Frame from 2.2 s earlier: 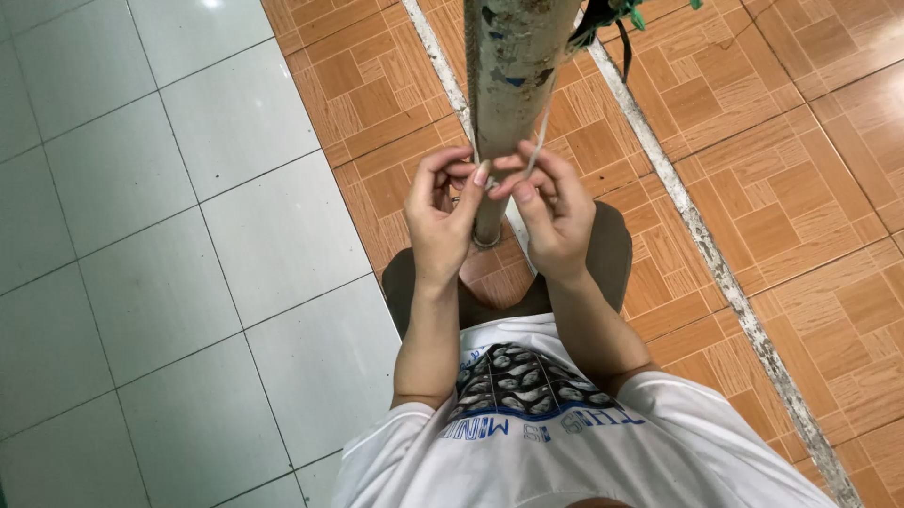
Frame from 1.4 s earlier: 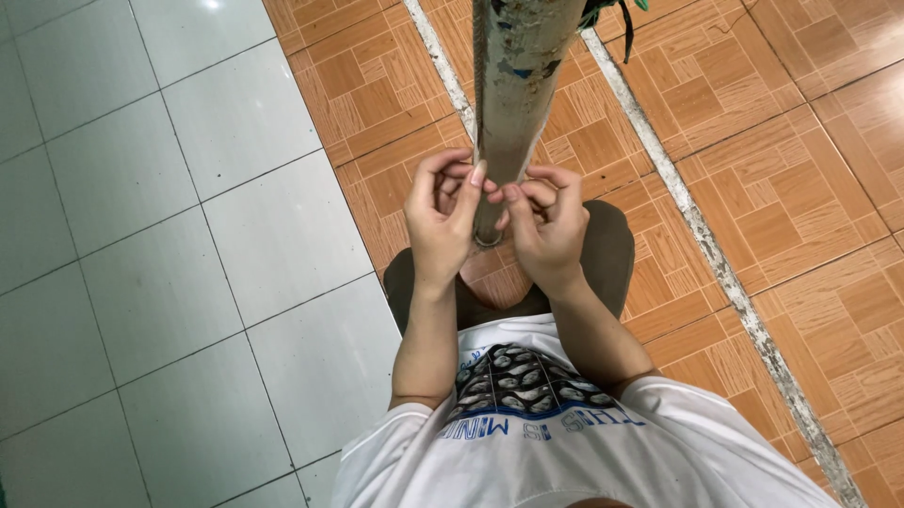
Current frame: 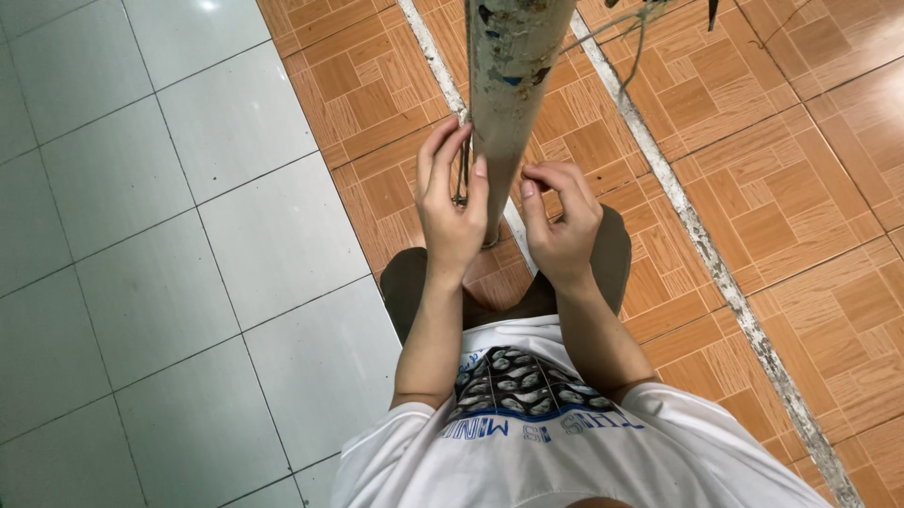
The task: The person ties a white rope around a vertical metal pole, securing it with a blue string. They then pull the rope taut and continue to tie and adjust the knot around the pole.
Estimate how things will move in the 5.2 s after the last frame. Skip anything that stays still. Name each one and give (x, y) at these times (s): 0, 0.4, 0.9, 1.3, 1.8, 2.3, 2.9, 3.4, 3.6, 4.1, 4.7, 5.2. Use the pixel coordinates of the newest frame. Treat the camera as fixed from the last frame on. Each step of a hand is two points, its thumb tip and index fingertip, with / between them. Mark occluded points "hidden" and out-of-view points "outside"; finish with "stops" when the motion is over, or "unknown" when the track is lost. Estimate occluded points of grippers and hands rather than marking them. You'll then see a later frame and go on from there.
white twisted rope: (466, 138) (464, 120) (445, 124) (487, 151) (469, 181) (488, 166) (495, 99) (493, 35) (515, 32) (501, 68) (507, 54) (509, 56)
black badminton net: (664, 6) outside outside stops
thin white cord: (593, 34) (594, 98) (583, 96) (571, 76) (562, 114) (542, 140) (560, 98) hidden hidden hidden hidden hidden
left hand: (479, 159)/(467, 126) (489, 156)/(471, 136) (464, 163)/(441, 139) (470, 210)/(489, 179) (457, 222)/(470, 183) (479, 211)/(490, 184) (495, 131)/(493, 97) (496, 55)/(493, 29) (502, 49)/(506, 41) (470, 76)/(493, 76) (472, 68)/(495, 64) (485, 64)/(507, 65)
right hand: (527, 177)/(523, 169) (518, 179)/(515, 165) (507, 195)/(503, 179) (498, 189)/(486, 176) (495, 205)/(475, 203) (504, 195)/(491, 194) (509, 143)/(496, 119) (490, 99)/(486, 95) (510, 84)/(501, 103) (498, 133)/(482, 147) (485, 105)/(472, 122) (496, 99)/(480, 121)

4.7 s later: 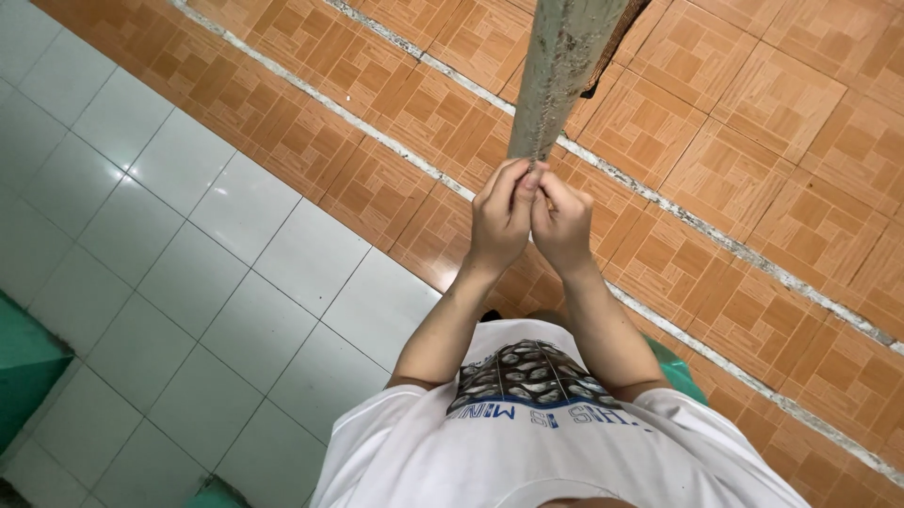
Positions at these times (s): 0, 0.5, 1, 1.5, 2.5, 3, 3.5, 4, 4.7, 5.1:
white twisted rope: (538, 152) (542, 148) (516, 149) (517, 153) (611, 29) outside outside outside outside outside
blue string: hidden hidden hidden hidden (453, 17) (453, 17) (453, 17) outside outside outside
left hand: (530, 175)/(539, 165) (536, 170)/(545, 162) (509, 166)/(518, 158) (509, 170)/(518, 161) (548, 110)/(548, 123) (527, 89)/(531, 107) (508, 73)/(507, 59) (482, 51)/(463, 35) (487, 57)/(483, 44) (489, 51)/(485, 34)
right hand: (529, 181)/(523, 194) (534, 175)/(527, 191) (514, 176)/(513, 194) (510, 181)/(508, 195) (565, 135)/(558, 119) (566, 72)/(561, 61) (533, 53)/(525, 44) (507, 49)/(496, 40) (492, 50)/(495, 26) (494, 47)/(492, 23)

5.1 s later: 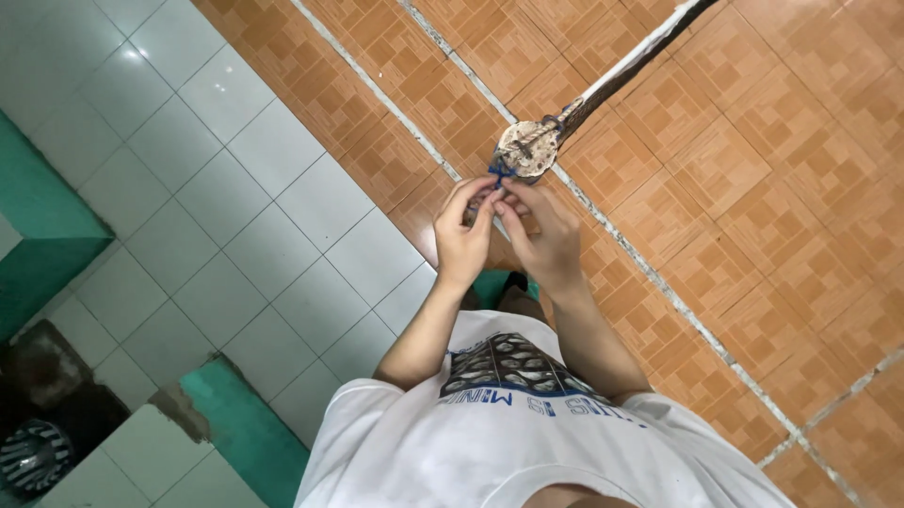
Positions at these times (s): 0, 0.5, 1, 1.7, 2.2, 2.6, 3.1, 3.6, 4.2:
blue string: (500, 172) (488, 190) (513, 199) (526, 189) (535, 186) (546, 182) (533, 190) stops
left hand: (494, 193)/(495, 178) (482, 184)/(481, 178) (494, 196)/(504, 189) (525, 191)/(527, 188) (536, 215)/(536, 216) (525, 217)/(531, 215) (526, 195)/(519, 179) (529, 207)/(536, 198) (546, 194)/(516, 167)
right hand: (499, 202)/(503, 183) (537, 198)/(529, 183) (521, 201)/(518, 176) (524, 244)/(519, 241) (547, 193)/(529, 185) (539, 189)/(538, 190) (526, 224)/(523, 221) (544, 186)/(531, 182) (532, 200)/(532, 196)

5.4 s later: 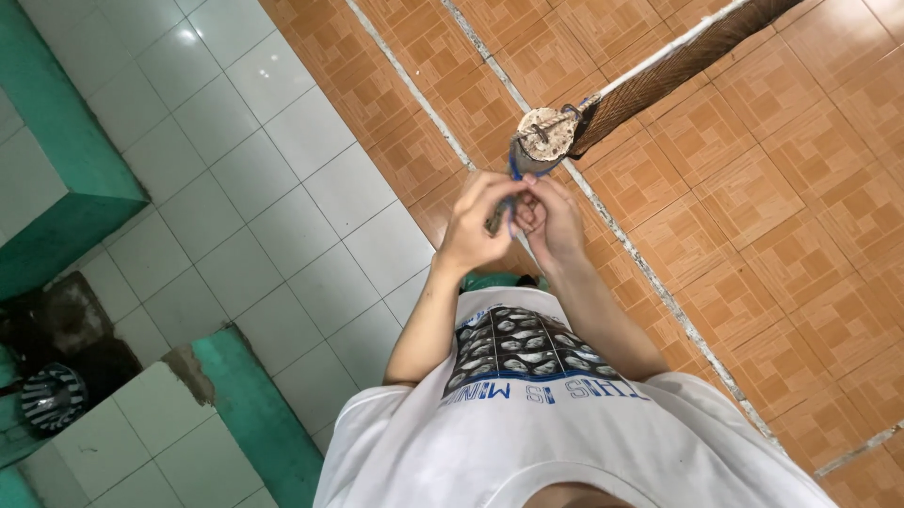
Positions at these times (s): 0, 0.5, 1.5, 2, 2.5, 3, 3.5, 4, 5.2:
white twisted rope: (516, 144) (516, 144) (516, 144) (489, 136) (497, 156) (514, 157) (522, 171) (520, 162) (528, 176)
blue string: (517, 175) (528, 182) (555, 148) (541, 146) (554, 140) (577, 126) (590, 134) stops
black badminton net: (675, 66) (675, 66) (675, 66) (653, 62) (655, 62) (663, 63) (672, 65) (670, 63) (681, 72)
left hand: (511, 207)/(525, 188) (514, 174)/(511, 163) (508, 168)/(498, 145) (495, 163)/(495, 131) (509, 178)/(516, 172) (525, 176)/(537, 162) (516, 188)/(525, 171) (529, 222)/(532, 210) (501, 190)/(525, 187)
right hand: (528, 177)/(527, 191) (533, 188)/(528, 182) (558, 179)/(552, 170) (544, 185)/(541, 156) (542, 178)/(542, 173) (567, 178)/(579, 181) (516, 217)/(516, 222) (519, 171)/(516, 178) (522, 209)/(517, 202)

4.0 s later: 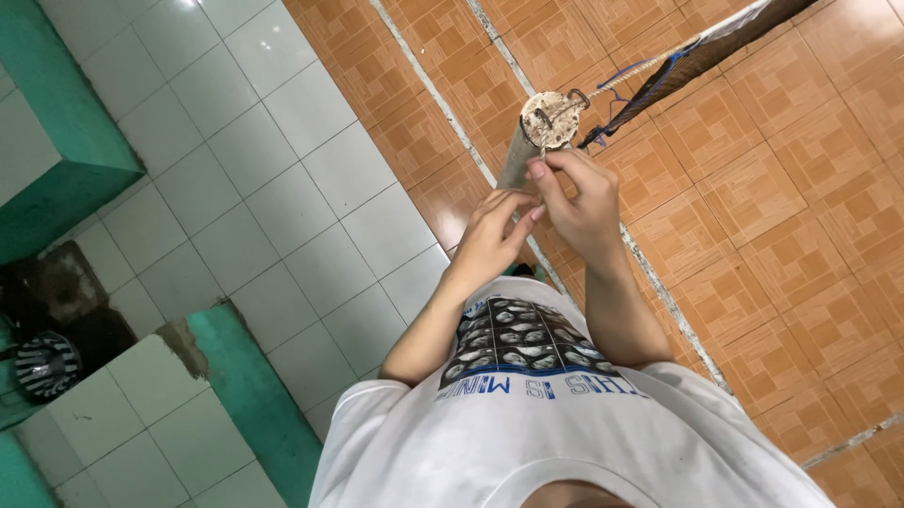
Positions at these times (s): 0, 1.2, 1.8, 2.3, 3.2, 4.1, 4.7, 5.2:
white twisted rope: (542, 152) (546, 167) (550, 163) (548, 174) (553, 168) (544, 168) (554, 166) (550, 163)
black badminton net: (703, 54) (712, 64) (714, 61) (727, 62) (727, 59) (722, 71) (725, 68) (718, 66)
left hand: (539, 215)/(542, 203) (513, 181)/(537, 179) (532, 219)/(550, 199) (534, 214)/(552, 177) (521, 212)/(543, 201) (531, 178)/(560, 160) (523, 217)/(552, 207) (526, 197)/(555, 173)
right hand: (532, 163)/(528, 169) (532, 202)/(528, 194) (547, 182)/(543, 165) (583, 185)/(539, 185) (570, 178)/(536, 169) (580, 220)/(518, 215) (595, 198)/(532, 167) (595, 180)/(547, 181)

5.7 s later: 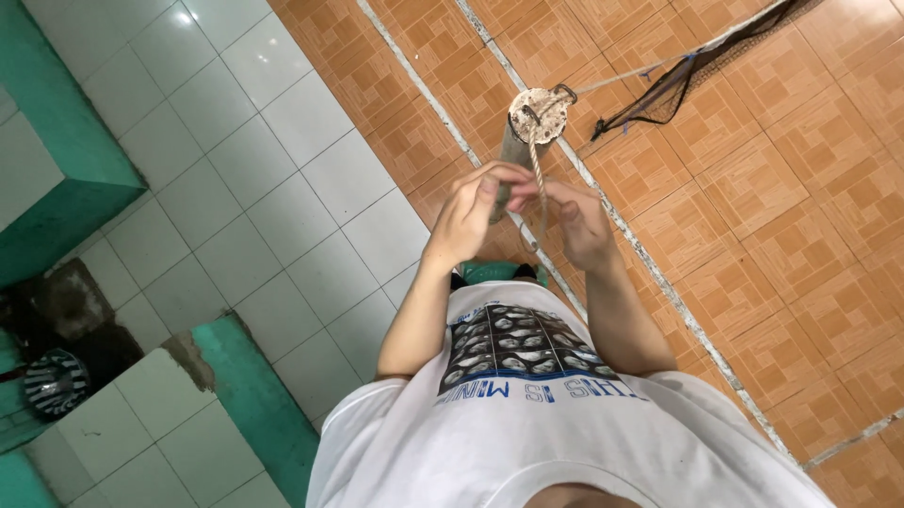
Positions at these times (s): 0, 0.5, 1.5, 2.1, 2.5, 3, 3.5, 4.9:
white twisted rope: (535, 167) (534, 169) (532, 164) (525, 157) (528, 147) (532, 164) (526, 164) (536, 150)
left hand: (481, 173)/(531, 180) (518, 250)/(548, 218) (481, 186)/(525, 172) (528, 192)/(535, 186) (529, 164)/(540, 163) (488, 185)/(515, 187) (536, 215)/(534, 217) (537, 226)/(539, 203)
right hand: (571, 203)/(507, 197) (574, 176)/(520, 171) (577, 192)/(514, 190) (581, 156)/(524, 151) (542, 191)/(510, 195) (522, 189)/(513, 187) (544, 163)/(519, 162) (529, 165)/(516, 163)

